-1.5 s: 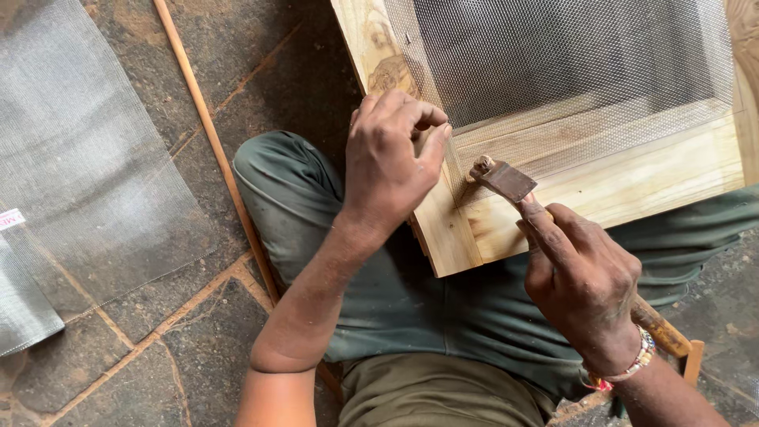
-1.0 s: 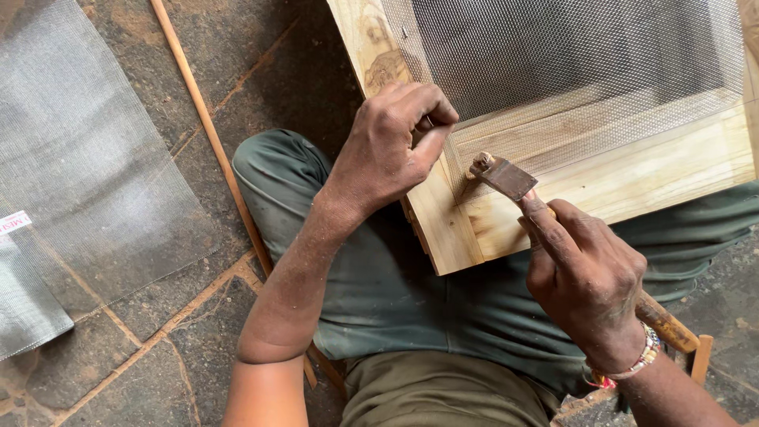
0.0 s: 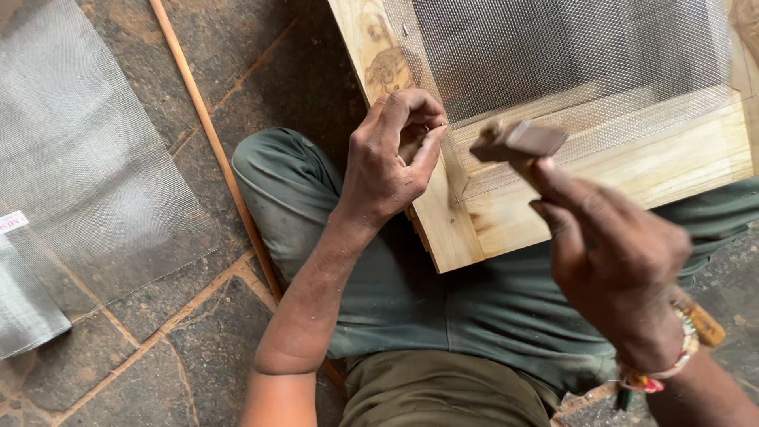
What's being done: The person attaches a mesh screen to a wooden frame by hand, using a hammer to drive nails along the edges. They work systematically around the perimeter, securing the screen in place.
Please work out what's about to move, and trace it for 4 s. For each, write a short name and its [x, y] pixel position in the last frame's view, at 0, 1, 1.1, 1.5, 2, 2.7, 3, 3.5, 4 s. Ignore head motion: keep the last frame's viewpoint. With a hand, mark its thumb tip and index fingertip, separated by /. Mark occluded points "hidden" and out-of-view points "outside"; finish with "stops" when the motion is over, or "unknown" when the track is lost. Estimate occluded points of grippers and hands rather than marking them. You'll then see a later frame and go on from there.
hammer with wooden handle: [575, 209] [576, 161] [582, 154] [577, 164] [613, 149] [594, 138] [607, 162] [596, 178] [636, 279]
wooden frame with mesh screen: [563, 71] [540, 48] [543, 47] [548, 40] [545, 31] [556, 18] [552, 21] [555, 14] outside
left hand: [441, 129]/[432, 110] [453, 171]/[377, 114] [466, 179]/[365, 121] [473, 179]/[378, 126] [472, 174]/[379, 119] [482, 170]/[381, 112] [481, 170]/[382, 111] [486, 174]/[388, 114] [481, 173]/[391, 115]
right hand: [543, 200]/[546, 176] [531, 147]/[531, 113] [515, 155]/[507, 122] [523, 154]/[504, 133] [511, 171]/[497, 137] [526, 151]/[493, 118] [532, 157]/[510, 128] [534, 176]/[513, 147] [607, 256]/[629, 219]

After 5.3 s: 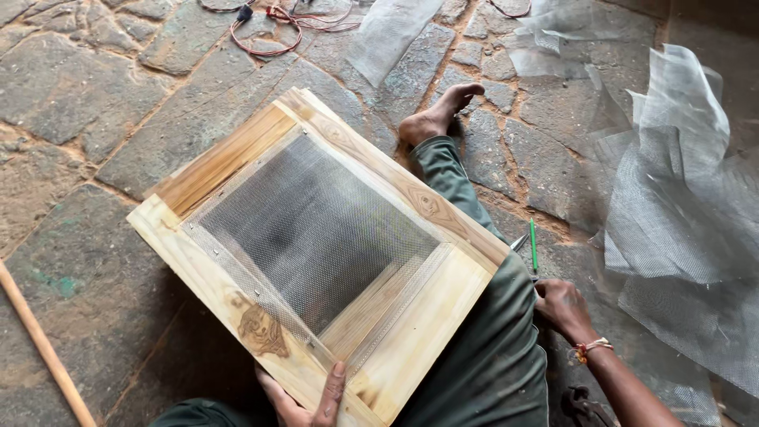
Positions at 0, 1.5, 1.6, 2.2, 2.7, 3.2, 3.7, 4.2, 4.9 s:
wooden frame with mesh screen: [318, 243] [303, 265] [300, 265] [302, 274] stops
small metal nail: hidden [476, 368] [469, 367] [287, 402] [268, 402] [246, 390] [258, 379] [267, 378] [254, 384]
left hand: [340, 367]/[262, 360] [322, 372]/[242, 369] [321, 372]/[239, 370] [314, 383]/[223, 384] [305, 397]/[297, 392] [281, 378]/[274, 375] [286, 368]/[278, 365] [296, 369]/[286, 363] [288, 371]/[280, 368]
right hand: [521, 291]/[531, 282] [500, 374]/[490, 359] [496, 371]/[483, 355] [329, 388]/[325, 378] [319, 380]/[313, 372] [320, 388]/[313, 370] [316, 395]/[312, 378] [324, 407]/[317, 386] outside

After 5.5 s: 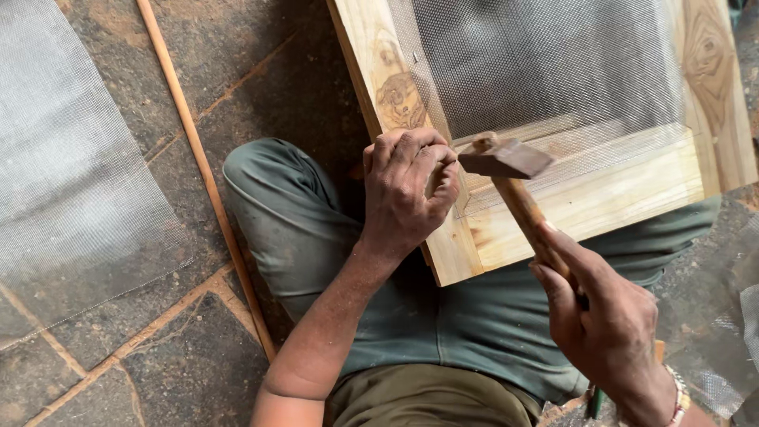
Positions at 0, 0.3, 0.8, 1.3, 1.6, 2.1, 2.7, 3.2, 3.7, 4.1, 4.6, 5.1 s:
hammer with wooden handle: [540, 231] [547, 219] [557, 219] [591, 215] [585, 215] [550, 223] [555, 215] [558, 211] [567, 227] [550, 232] [507, 371] [552, 370]
wooden frame with mesh screen: [546, 65] [546, 65] [546, 65] [544, 65] [545, 64] [542, 62] [540, 60] [546, 60] [547, 61] [541, 60] [559, 63] [528, 90]
left hand: [452, 165]/[449, 156] [451, 161]/[450, 153] [461, 176]/[445, 148] [465, 203]/[385, 146] stops
right hand: [540, 266]/[554, 223] [548, 257]/[556, 217] [568, 256]/[570, 213] [584, 241]/[587, 217] [582, 239]/[583, 218] [562, 261]/[564, 218] [578, 250]/[559, 206] [588, 243]/[565, 206] [578, 244]/[578, 215] [570, 260]/[561, 225] [527, 397]/[516, 366] [596, 300]/[607, 285]

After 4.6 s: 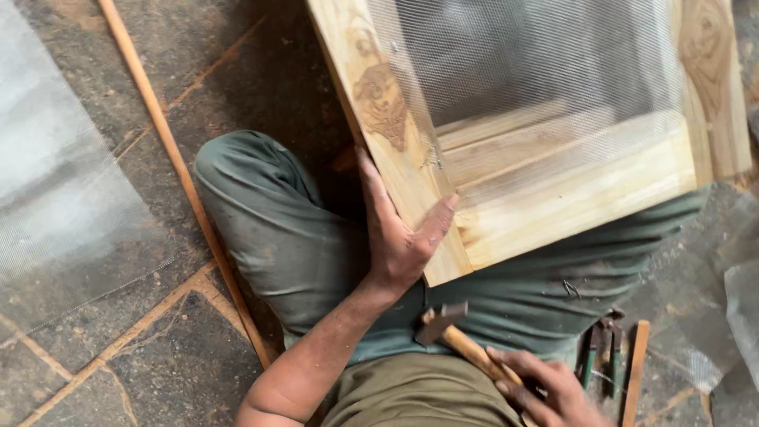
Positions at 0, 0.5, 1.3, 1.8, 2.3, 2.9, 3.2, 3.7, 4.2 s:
hammer with wooden handle: [490, 364] [531, 364] [531, 364] [531, 364] [531, 364] [531, 364] [531, 364] [531, 364] [491, 361]
wooden frame with mesh screen: [534, 57] [501, 85] [527, 72] stops
small metal nail: hidden [576, 280] [557, 311] [462, 237] [478, 202] stops
left hand: [449, 204]/[366, 147] [447, 199]/[363, 145] [542, 324]/[548, 302] [445, 238]/[447, 226] [460, 204]/[464, 197] stops
right hand: [511, 388]/[500, 357] [574, 292]/[585, 277] [567, 313]/[571, 304] [461, 272]/[467, 209] [463, 269]/[481, 199] [465, 268]/[481, 199] [467, 263]/[482, 198] [471, 275]/[502, 215] [499, 381]/[507, 352]

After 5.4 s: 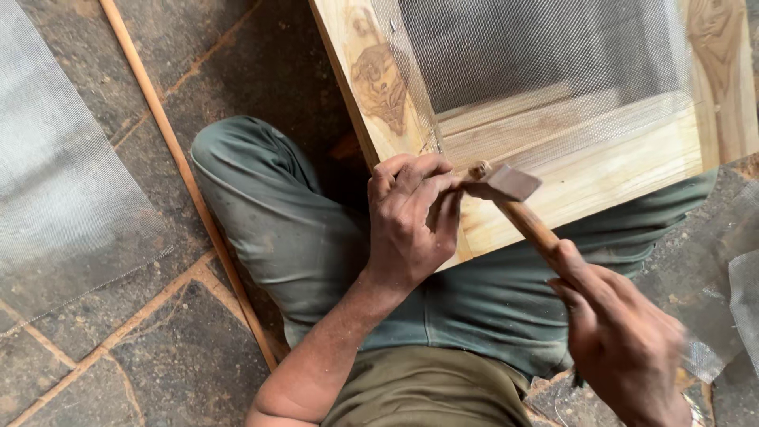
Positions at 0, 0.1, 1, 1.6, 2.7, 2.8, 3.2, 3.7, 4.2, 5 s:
hammer with wooden handle: [551, 247] [575, 262] [550, 252] [583, 213] [586, 214] [612, 190] [582, 211] [580, 212] [603, 242] [571, 305]
left hand: [456, 189]/[455, 180] [456, 188]/[456, 181] [431, 189]/[446, 156] [434, 187]/[438, 162] [429, 189]/[438, 162] [429, 187]/[439, 163] [429, 190]/[439, 161] [426, 193]/[437, 164] [424, 191]/[434, 163] [424, 193]/[431, 167]
right hand: [557, 292]/[568, 252] [562, 276]/[579, 247] [558, 299]/[569, 266] [606, 259]/[600, 202] [625, 253]/[609, 206] [635, 237]/[636, 182] [623, 251]/[604, 207] [626, 265]/[604, 220] [610, 264]/[591, 230] [571, 320]/[571, 285]

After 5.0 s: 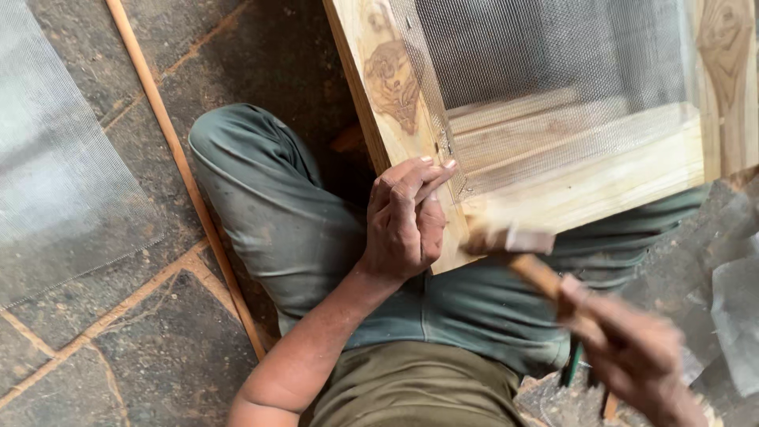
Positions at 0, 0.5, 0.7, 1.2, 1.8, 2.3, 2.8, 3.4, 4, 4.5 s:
hammer with wooden handle: [569, 306] [486, 355] stops
wooden frame with mesh screen: [551, 45] [551, 45] [551, 45] [575, 20] outside [611, 32] stops
left hand: [430, 188]/[439, 162] [427, 147]/[367, 112] [330, 128]/[281, 99] [403, 134]/[385, 112] [521, 183]/[529, 67] [498, 240]/[549, 191] [508, 234]/[561, 188] [510, 223]/[560, 178] [539, 297]/[552, 287] [531, 293]/[529, 291]
right hand: [567, 321]/[569, 287] [530, 348]/[527, 310] [661, 250]/[695, 226] [653, 189]/[741, 181] [577, 253]/[646, 215] [541, 258]/[596, 198] [531, 253]/[591, 195] [554, 250]/[631, 190] [601, 235]/[616, 183] [586, 226]/[606, 182]

